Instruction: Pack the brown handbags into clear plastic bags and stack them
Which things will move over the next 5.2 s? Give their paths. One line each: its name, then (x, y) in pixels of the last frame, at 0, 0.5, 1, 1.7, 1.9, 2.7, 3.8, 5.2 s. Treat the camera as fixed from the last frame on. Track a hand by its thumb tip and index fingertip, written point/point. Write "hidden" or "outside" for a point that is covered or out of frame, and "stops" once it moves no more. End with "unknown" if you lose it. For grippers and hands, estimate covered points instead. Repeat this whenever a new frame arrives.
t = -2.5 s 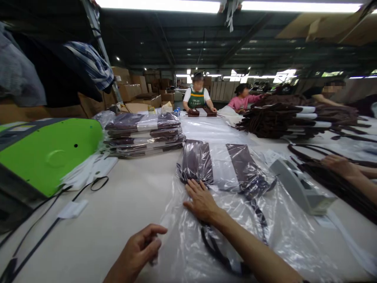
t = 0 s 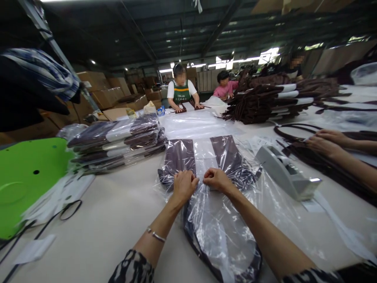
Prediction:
left hand: (196, 179)/(194, 180) (196, 178)/(194, 181) (196, 177)/(193, 181) (197, 177)/(194, 181) (196, 178)/(195, 181) (197, 180)/(195, 181) (169, 173)/(166, 171) (215, 221)/(223, 211)
right hand: (205, 182)/(205, 178) (284, 166)/(283, 164) (301, 168)/(302, 174) (326, 190)/(331, 198) (331, 197)/(344, 208) (204, 182)/(211, 182) (243, 164)/(248, 164) (261, 213)/(265, 211)

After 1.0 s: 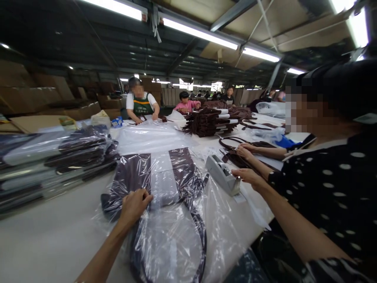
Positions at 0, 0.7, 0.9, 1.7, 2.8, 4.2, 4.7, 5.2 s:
left hand: (151, 196)/(147, 201) (151, 196)/(148, 202) (150, 198)/(149, 201) (152, 199)/(149, 201) (117, 198)/(113, 196) (167, 242)/(175, 227) (147, 271)/(163, 236) (162, 239)/(169, 229)
right hand: (231, 171)/(232, 176) (243, 185)/(247, 191) (246, 190)/(253, 196) (159, 200)/(166, 198) (196, 174)/(200, 173) (206, 217)/(210, 214) outside outside

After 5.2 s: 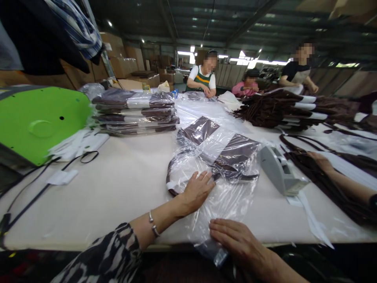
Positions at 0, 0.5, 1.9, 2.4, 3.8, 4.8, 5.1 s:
brown handbag bundle in clear plastic bag: (212, 159) (210, 153) (211, 152) (209, 150) (207, 154) (208, 157) (208, 157)
left hand: (209, 188)/(213, 184) (203, 179)/(202, 184) (201, 182)/(210, 175) (199, 176)/(203, 176) (187, 220)/(191, 208) (202, 192)/(207, 193) (200, 177)/(198, 172)
right hand: (220, 244)/(209, 234) (212, 164)/(214, 172) (214, 191)/(211, 189) (218, 163)/(215, 166) (219, 233)/(209, 222) (214, 250)/(207, 246) (212, 258)/(206, 253)

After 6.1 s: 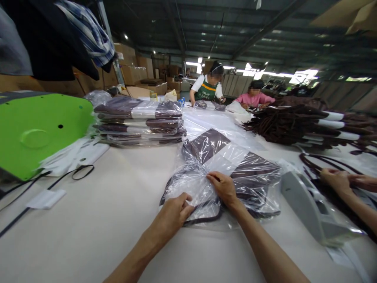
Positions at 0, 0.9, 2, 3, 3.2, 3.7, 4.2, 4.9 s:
left hand: (191, 205)/(193, 203) (200, 192)/(205, 189) (184, 207)/(186, 205) (211, 174)/(210, 172) (209, 173)/(208, 173) (208, 172)/(207, 173) (207, 172)/(206, 173) (211, 172)/(206, 173)
right hand: (208, 175)/(207, 176) (223, 200)/(219, 198) (211, 176)/(211, 175) (223, 186)/(223, 178) (253, 202)/(251, 196) (232, 197)/(230, 185) (264, 218)/(256, 207) (337, 205)/(334, 213)

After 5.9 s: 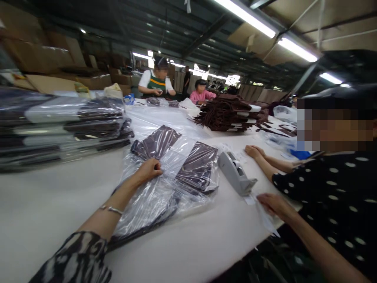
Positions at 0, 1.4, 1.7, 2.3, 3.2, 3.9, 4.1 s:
right hand: (257, 198)/(262, 201) (163, 181)/(164, 174) (169, 172)/(172, 163) (212, 154)/(214, 148) unknown

